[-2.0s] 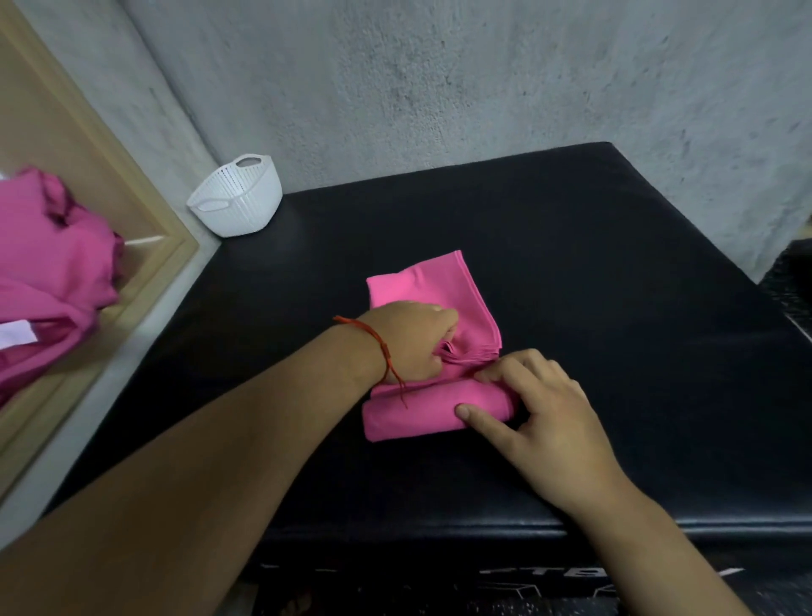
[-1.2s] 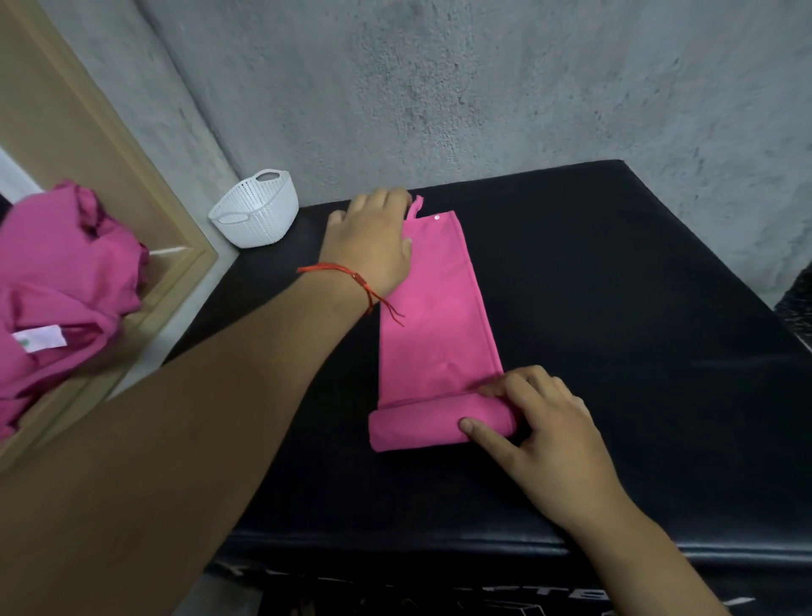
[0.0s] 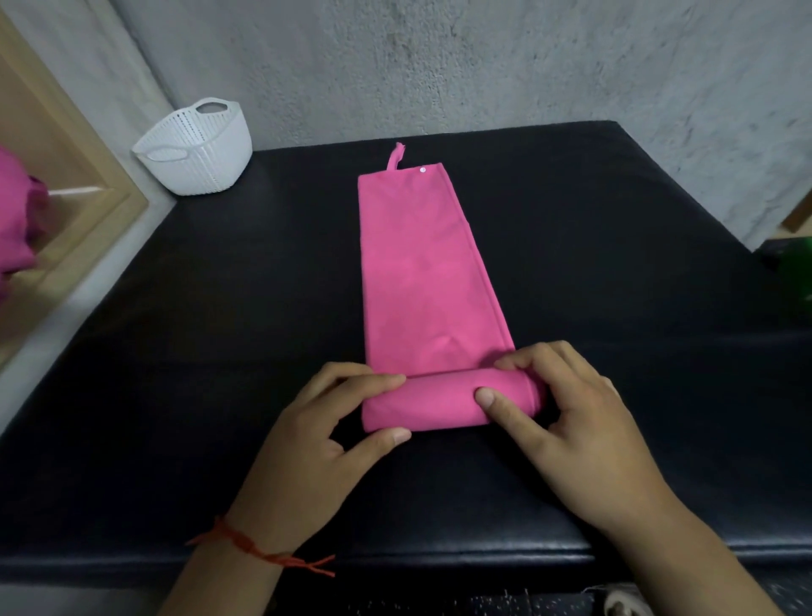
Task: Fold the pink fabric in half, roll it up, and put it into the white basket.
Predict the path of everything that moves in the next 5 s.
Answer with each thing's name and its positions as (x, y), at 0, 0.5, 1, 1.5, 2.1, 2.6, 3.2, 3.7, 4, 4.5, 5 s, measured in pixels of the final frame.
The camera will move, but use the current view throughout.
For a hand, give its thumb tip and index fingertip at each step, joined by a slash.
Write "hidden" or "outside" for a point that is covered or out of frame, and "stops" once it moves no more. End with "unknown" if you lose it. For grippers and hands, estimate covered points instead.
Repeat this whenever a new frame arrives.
pink fabric with elastic loop: (431, 309) (429, 306) (432, 313) (432, 310) (439, 317) (440, 319) (437, 322) (437, 327) (436, 318) (445, 328) (446, 344)
left hand: (403, 436)/(402, 382) (398, 405)/(398, 366) (387, 389)/(386, 382) (390, 435)/(390, 379) (378, 388)/(378, 368) (397, 435)/(385, 389) (385, 390)/(388, 369) (397, 437)/(388, 384) (397, 418)/(391, 357) (395, 413)/(384, 354) (385, 390)/(390, 382)
right hand: (489, 399)/(500, 377) (505, 388)/(500, 355) (512, 381)/(510, 379) (510, 378)/(508, 359) (507, 378)/(506, 362) (508, 371)/(509, 374) (505, 379)/(499, 356) (506, 376)/(505, 352) (506, 391)/(510, 354) (489, 390)/(504, 359) (498, 384)/(514, 399)

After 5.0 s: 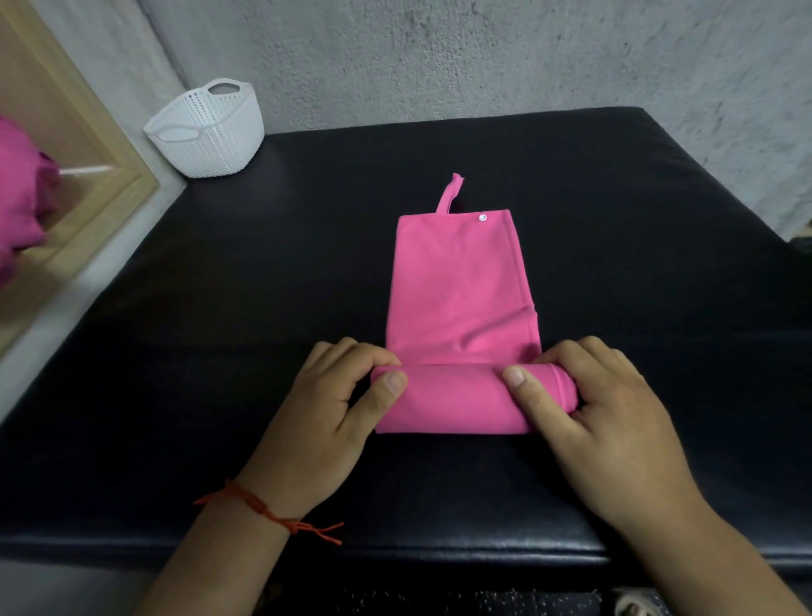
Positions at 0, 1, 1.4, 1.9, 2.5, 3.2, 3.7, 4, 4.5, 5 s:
pink fabric with elastic loop: (464, 330) (463, 322) (464, 341) (462, 332) (467, 352) (464, 346) (471, 364) (471, 364) (473, 352) (479, 381)
left hand: (399, 377)/(403, 369) (403, 384)/(409, 342) (407, 392)/(407, 361) (410, 420)/(403, 355) (400, 372)/(404, 381) (406, 395)/(405, 344) (395, 368)/(415, 355) (410, 436)/(398, 369) (403, 378)/(406, 341) (401, 357)/(409, 380)
right hand: (519, 373)/(534, 390) (495, 394)/(524, 339) (530, 360)/(537, 383) (535, 366)/(541, 346) (531, 356)/(538, 380) (523, 370)/(528, 342) (533, 360)/(541, 392) (531, 355)/(537, 387) (537, 366)/(539, 337) (554, 355)/(559, 397)

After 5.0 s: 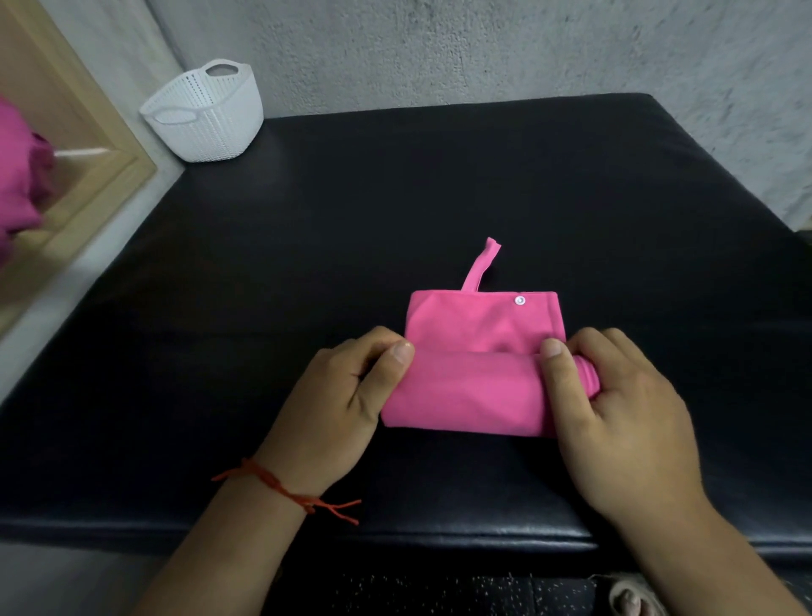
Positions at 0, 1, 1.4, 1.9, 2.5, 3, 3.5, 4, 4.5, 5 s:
pink fabric with elastic loop: (482, 368) (489, 367) (494, 379) (496, 391) (492, 398) (495, 406) (486, 393) (486, 394) (458, 397) (454, 394)
left hand: (403, 343)/(411, 367) (413, 351)/(427, 332) (413, 340)/(425, 362) (426, 364)/(439, 354) (438, 358)/(439, 370) (477, 432)/(460, 364) (461, 362)/(454, 346) (464, 365)/(445, 326) (450, 330)/(421, 357) (446, 335)/(435, 349)
right hand: (559, 342)/(563, 385) (572, 337)/(562, 374) (574, 348)/(552, 354) (569, 333)/(576, 384) (545, 348)/(536, 363) (548, 326)/(557, 384) (482, 432)/(482, 340) (446, 464)/(458, 375) (440, 495)/(434, 345) (460, 454)/(449, 334)

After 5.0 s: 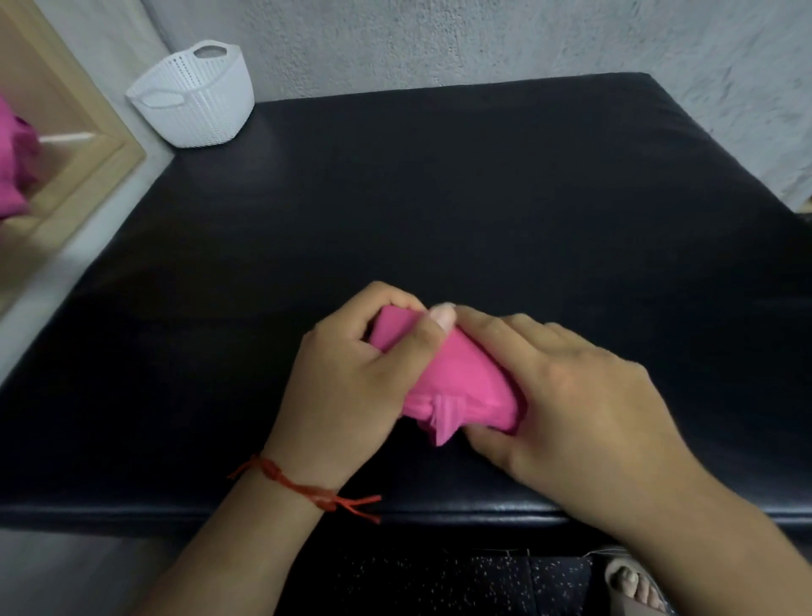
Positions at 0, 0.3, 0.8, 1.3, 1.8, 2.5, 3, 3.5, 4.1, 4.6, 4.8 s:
pink fabric with elastic loop: (452, 373) (442, 359) (500, 291) (478, 312) (401, 377) (465, 340) (424, 376) (432, 360) (429, 357) (457, 364) (462, 356)
left hand: (443, 314)/(432, 329) (420, 286)/(424, 291) (490, 354)/(469, 348) (378, 264)/(392, 297) (413, 337)/(420, 332) (391, 282)/(421, 308) (402, 315)/(423, 328) (388, 288)/(418, 299) (363, 290)/(390, 298) (402, 287)/(416, 300) (401, 290)/(410, 298)
right hand: (458, 433)/(446, 314) (463, 408)/(453, 304) (506, 350)/(549, 242) (496, 374)/(513, 270) (424, 421)/(449, 311) (470, 353)/(490, 317) (439, 440)/(492, 368) (427, 430)/(456, 316) (454, 397)/(467, 309) (527, 328)/(504, 320) (536, 314)/(513, 306)

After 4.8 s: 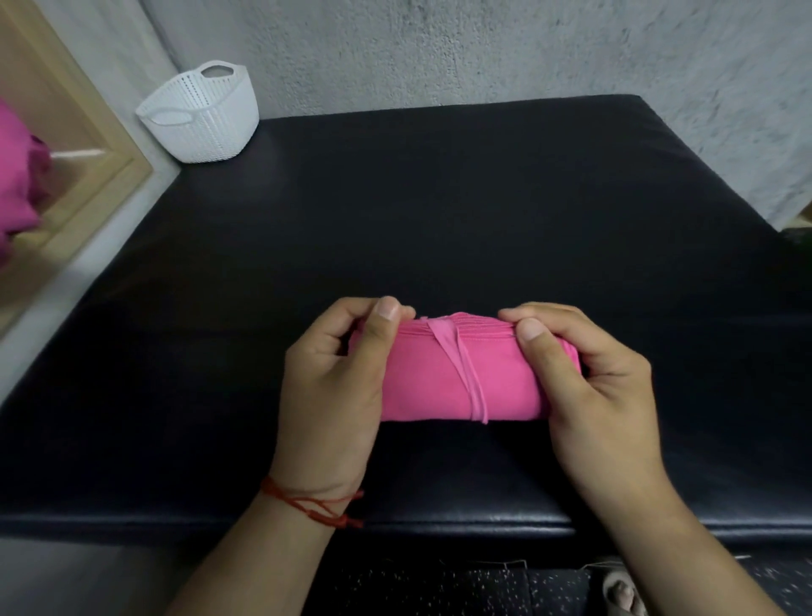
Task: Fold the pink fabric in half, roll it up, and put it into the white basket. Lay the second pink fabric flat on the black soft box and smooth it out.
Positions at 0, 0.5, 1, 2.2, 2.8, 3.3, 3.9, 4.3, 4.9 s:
pink fabric with elastic loop: (459, 368) (453, 359) (390, 347) (189, 77) stops
crumpled pink fabric: hidden hidden hidden outside outside outside (161, 285) (269, 267) (398, 266)
left hand: (400, 307)/(409, 315) (405, 325)/(397, 315) (234, 267)/(260, 263) outside outside outside (75, 307)/(38, 251) (282, 316)/(227, 251) (401, 303)/(392, 272)
right hand: (529, 332)/(507, 323) (498, 359)/(501, 316) (382, 367)/(395, 289) (37, 86)/(26, 112) outside outside (316, 245)/(323, 200) (363, 313)/(385, 233) (510, 259)/(493, 246)

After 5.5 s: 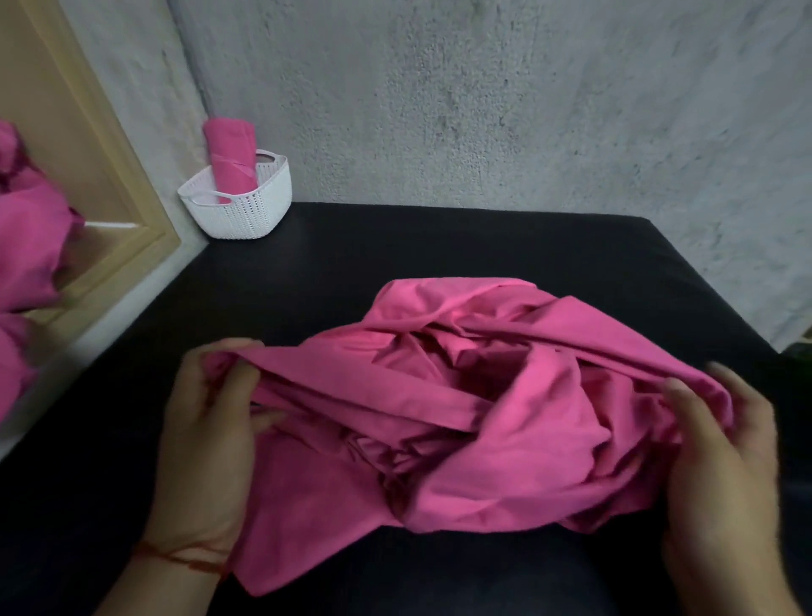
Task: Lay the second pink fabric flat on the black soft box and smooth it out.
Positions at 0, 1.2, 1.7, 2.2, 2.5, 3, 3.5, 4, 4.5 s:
crumpled pink fabric: (463, 413) (426, 436) (422, 443) (485, 400) (486, 406) (512, 417) (463, 411) (460, 410) (454, 425)
left hand: (251, 353)/(260, 343) (240, 396)/(252, 337) (368, 437)/(368, 396) (376, 215)/(365, 152) (423, 392)/(402, 368) (423, 489)/(415, 527) (446, 472)/(437, 431) (323, 419)/(335, 413) (360, 428)/(341, 405)
right hand: (673, 382)/(703, 361) (634, 382)/(673, 336) (562, 436)/(561, 361) (541, 414)/(585, 336) (561, 399)/(586, 366) (546, 444)/(547, 394) (495, 440)/(528, 394) (663, 407)/(663, 376) (591, 438)/(612, 385)

